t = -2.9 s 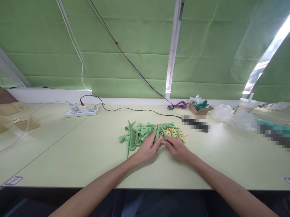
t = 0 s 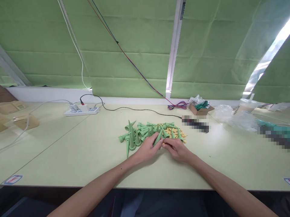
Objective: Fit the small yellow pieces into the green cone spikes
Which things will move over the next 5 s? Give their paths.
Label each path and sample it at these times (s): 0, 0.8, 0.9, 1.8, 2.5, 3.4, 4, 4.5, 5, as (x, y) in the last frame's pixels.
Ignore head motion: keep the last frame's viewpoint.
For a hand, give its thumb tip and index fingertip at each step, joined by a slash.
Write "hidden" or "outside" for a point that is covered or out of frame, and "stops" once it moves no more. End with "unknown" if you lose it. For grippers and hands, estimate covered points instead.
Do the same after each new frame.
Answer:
green cone spike: (158, 138) (158, 139) (158, 139) (160, 147) (167, 150) (159, 117) (155, 120) stops
small yellow valve piece: (163, 145) (163, 145) (163, 145) (162, 150) (167, 151) hidden hidden hidden hidden
left hand: (163, 139)/(158, 145) (163, 140)/(161, 146) (163, 140)/(161, 146) (164, 139)/(165, 149) (167, 145)/(162, 155) (167, 153)/(160, 161) stops
right hand: (164, 144)/(165, 150) (164, 145)/(164, 151) (164, 145)/(164, 151) (168, 136)/(166, 138) (168, 132)/(171, 139) (160, 108)/(161, 112) (155, 113)/(156, 118) (167, 116)/(166, 117) (169, 123)/(169, 124)

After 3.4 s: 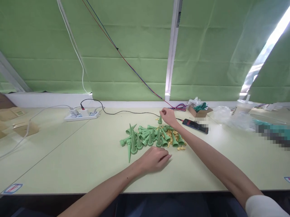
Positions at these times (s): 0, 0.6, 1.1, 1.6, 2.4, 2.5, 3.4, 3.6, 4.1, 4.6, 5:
green cone spike: hidden hidden (171, 128) (171, 128) (173, 121) (172, 123) (162, 138) (161, 137) (162, 137) (162, 140) (166, 147)
left hand: (169, 155)/(163, 164) (170, 157)/(163, 164) (171, 157)/(163, 163) (170, 157)/(162, 163) (169, 149)/(167, 156) (167, 145)/(167, 147) (162, 138)/(165, 138) (160, 137)/(163, 136) (164, 139)/(164, 140) (165, 142)/(160, 146) (168, 149)/(161, 153)
right hand: (161, 111)/(162, 115) (155, 115)/(157, 120) (167, 118)/(166, 120) (170, 126)/(170, 127) (175, 119)/(174, 122) (175, 121)/(173, 124) (164, 147)/(164, 136) (166, 143)/(163, 136) (164, 144)/(164, 137) (173, 127)/(170, 129) (176, 127)/(176, 128)

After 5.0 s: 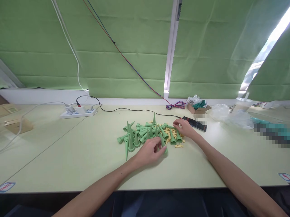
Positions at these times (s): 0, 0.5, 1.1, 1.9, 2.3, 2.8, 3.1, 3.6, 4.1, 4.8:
green cone spike: (163, 145) (164, 147) (164, 148) (159, 138) (156, 135) (156, 134) (156, 134) (156, 135) (156, 135) (159, 137)
small yellow valve piece: hidden hidden hidden (171, 126) (163, 134) (163, 134) (162, 134) (162, 134) stops
left hand: (165, 147)/(158, 151) (165, 149)/(159, 152) (166, 150)/(159, 153) (161, 140)/(156, 144) (158, 136)/(155, 140) (158, 135)/(156, 139) (159, 136)/(157, 139) (160, 136)/(156, 142) (159, 136)/(154, 140) (160, 139)/(155, 144)
right hand: (173, 125)/(173, 127) (176, 130)/(173, 130) (175, 131)/(174, 132) (172, 125)/(172, 126) (165, 136)/(163, 135) (167, 135)/(164, 134) (166, 135)/(164, 135) (166, 135)/(164, 135) (165, 134)/(165, 135) (164, 136)/(169, 143)

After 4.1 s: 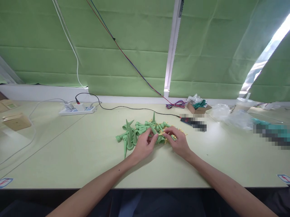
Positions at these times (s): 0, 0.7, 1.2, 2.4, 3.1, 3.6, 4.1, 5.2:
green cone spike: (155, 133) (158, 136) (161, 138) (162, 143) (162, 139) (163, 135) (160, 139) (161, 134)
small yellow valve piece: (162, 133) (162, 135) (163, 137) (165, 136) (166, 138) (168, 136) (165, 138) (165, 136)
left hand: (158, 134)/(154, 139) (159, 138)/(154, 142) (159, 141)/(162, 140) (161, 138)/(155, 145) (161, 140)/(156, 145) (157, 131)/(160, 147) (159, 134)/(159, 146) (160, 138)/(159, 135)
right hand: (165, 133)/(165, 134) (163, 135)/(169, 142) (163, 134)/(169, 144) (165, 134)/(170, 142) (166, 133)/(172, 144) (169, 133)/(170, 141) (166, 136)/(167, 143) (167, 131)/(170, 141)

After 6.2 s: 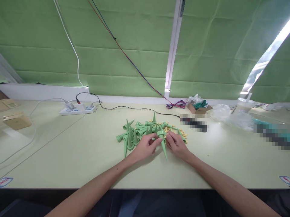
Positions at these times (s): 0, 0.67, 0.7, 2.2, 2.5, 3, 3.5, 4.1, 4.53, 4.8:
green cone spike: (163, 142) (163, 136) (164, 136) (161, 138) (162, 137) (162, 135) (163, 141) (163, 144) (162, 140) (165, 136)
left hand: (162, 139)/(156, 146) (164, 141)/(162, 136) (164, 141)/(162, 135) (163, 141)/(160, 146) (162, 141)/(157, 146) (160, 141)/(163, 138) (160, 135)/(157, 146) (164, 142)/(157, 145) (164, 144)/(160, 142) (163, 140)/(159, 140)

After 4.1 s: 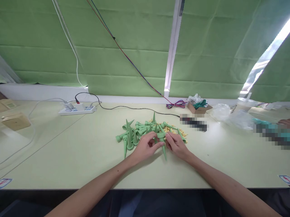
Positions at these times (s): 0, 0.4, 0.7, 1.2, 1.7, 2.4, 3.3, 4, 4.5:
green cone spike: (163, 143) (162, 140) (165, 136) (162, 140) (161, 138) (161, 136) (163, 141) (163, 144) (161, 142)
left hand: (164, 142)/(156, 145) (164, 144)/(160, 142) (162, 140)/(158, 140) (160, 135)/(159, 147) (163, 143)/(160, 145) (161, 142)/(162, 142) (161, 135)/(159, 144) (163, 141)/(161, 139) (162, 145)/(163, 140)

